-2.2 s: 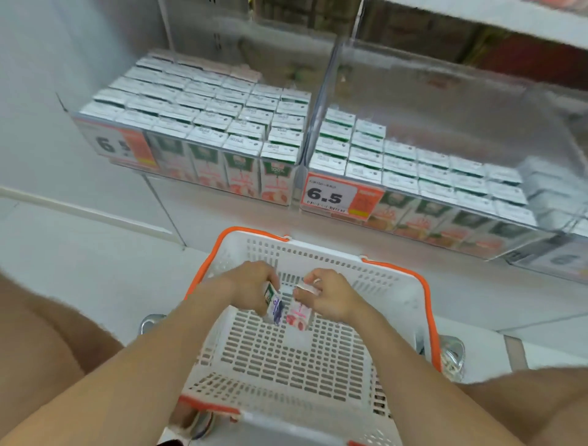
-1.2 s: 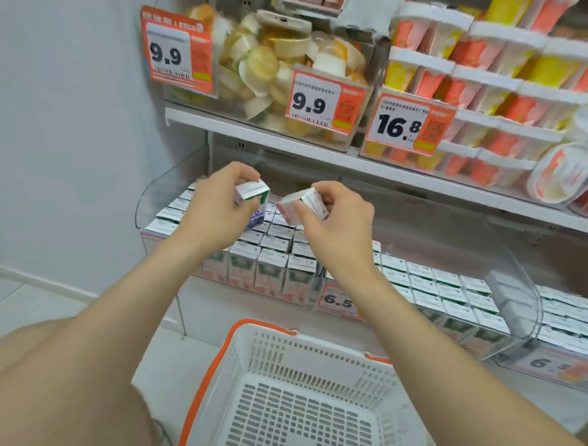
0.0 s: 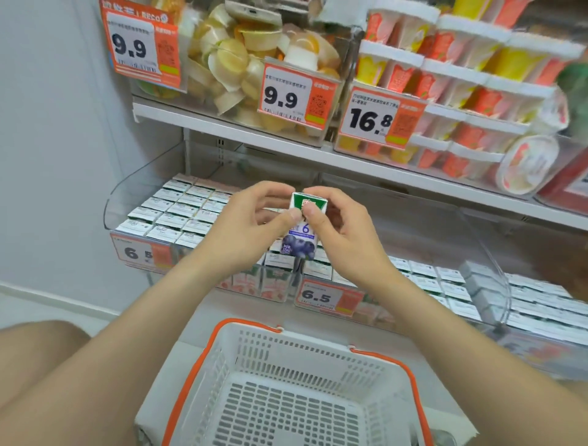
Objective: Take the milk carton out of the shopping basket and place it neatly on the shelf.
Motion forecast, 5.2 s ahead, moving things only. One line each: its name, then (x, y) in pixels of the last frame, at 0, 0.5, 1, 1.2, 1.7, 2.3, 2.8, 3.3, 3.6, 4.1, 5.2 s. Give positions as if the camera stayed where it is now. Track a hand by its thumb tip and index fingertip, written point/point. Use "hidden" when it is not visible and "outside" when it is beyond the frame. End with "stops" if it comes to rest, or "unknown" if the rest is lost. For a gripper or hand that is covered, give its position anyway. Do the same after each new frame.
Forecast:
purple blueberry milk carton: (302, 227) (469, 264) outside outside hidden hidden hidden hidden hidden hidden hidden
left hand: (297, 212)/(296, 190) (455, 250)/(457, 235) (560, 317)/(545, 307) (565, 322)/(530, 317) (579, 339)/(521, 318) (551, 353)/(545, 338) (512, 325)/(541, 315) (520, 327)/(526, 295) (427, 314)/(417, 298) (377, 294)/(377, 293) (229, 275)/(235, 258)
right hand: (309, 204)/(305, 194) (471, 231)/(461, 239) outside outside outside/(582, 281) outside outside outside/(575, 302) (516, 301)/(498, 287) (449, 337)/(444, 310) (313, 280)/(285, 266)

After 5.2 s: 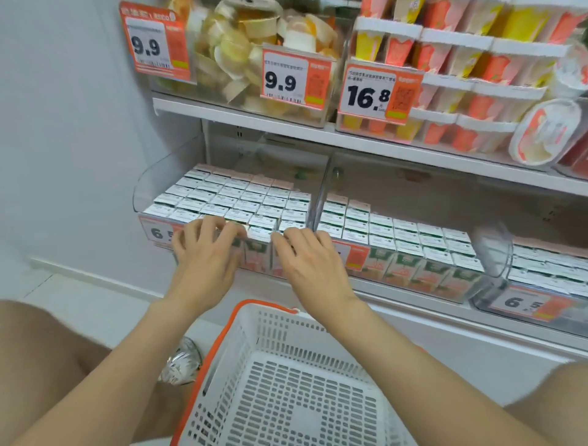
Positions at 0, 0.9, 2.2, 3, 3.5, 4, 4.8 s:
left hand: (237, 252)/(241, 236) (249, 226)/(251, 217) (326, 231)/(330, 211) (384, 253)/(384, 214) (368, 248)/(348, 198) (364, 253)/(323, 181) (377, 253)/(362, 192)
right hand: (310, 254)/(286, 243) (291, 236)/(291, 226) (390, 226)/(385, 222) (405, 218)/(414, 232) (364, 207)/(375, 227) (338, 198)/(351, 193) (367, 209)/(363, 196)

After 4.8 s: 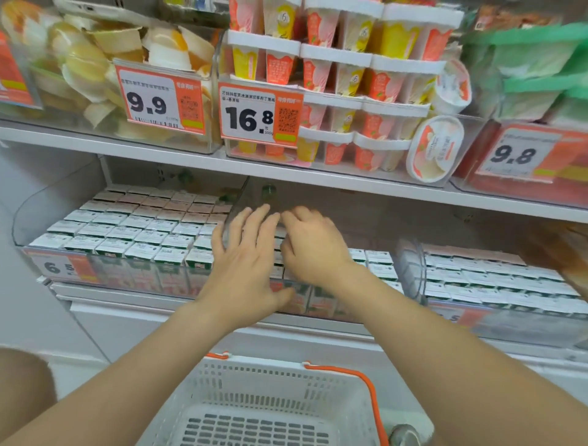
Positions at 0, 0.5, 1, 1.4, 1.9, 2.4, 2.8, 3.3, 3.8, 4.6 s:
left hand: (296, 289)/(277, 220) (465, 298)/(450, 241) (451, 313)/(426, 244) (461, 321)/(425, 253) (493, 313)/(446, 272) (504, 317)/(457, 272) (506, 315)/(469, 279) (503, 298)/(479, 279) (321, 262)/(307, 262) (161, 266)/(166, 217)
right hand: (286, 237)/(283, 221) (479, 253)/(464, 251) (411, 249)/(407, 256) (428, 240)/(417, 246) (459, 246)/(455, 258) (493, 238)/(476, 246) (502, 251)/(504, 268) (503, 254)/(494, 260) (327, 278)/(322, 263) (194, 209)/(212, 188)

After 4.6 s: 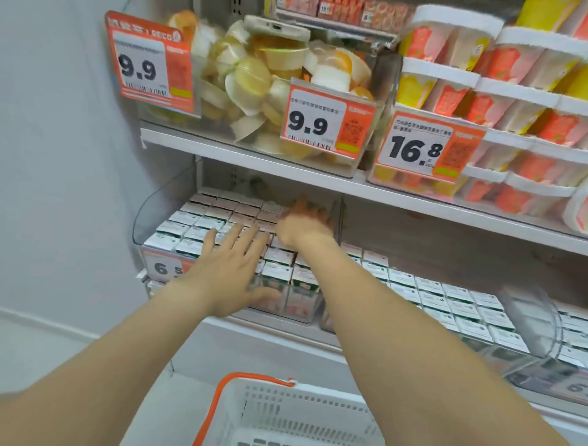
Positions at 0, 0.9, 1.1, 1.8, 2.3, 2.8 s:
left hand: (282, 286)/(265, 231) (273, 289)/(256, 219) (272, 283)/(248, 217) (223, 243)/(208, 216) (232, 265)/(199, 215) (233, 267)/(196, 214)
right hand: (287, 223)/(300, 203) (263, 201)/(275, 195) (259, 205)/(269, 200) (225, 201)/(233, 194) (209, 201)/(227, 190) (193, 198)/(201, 198)

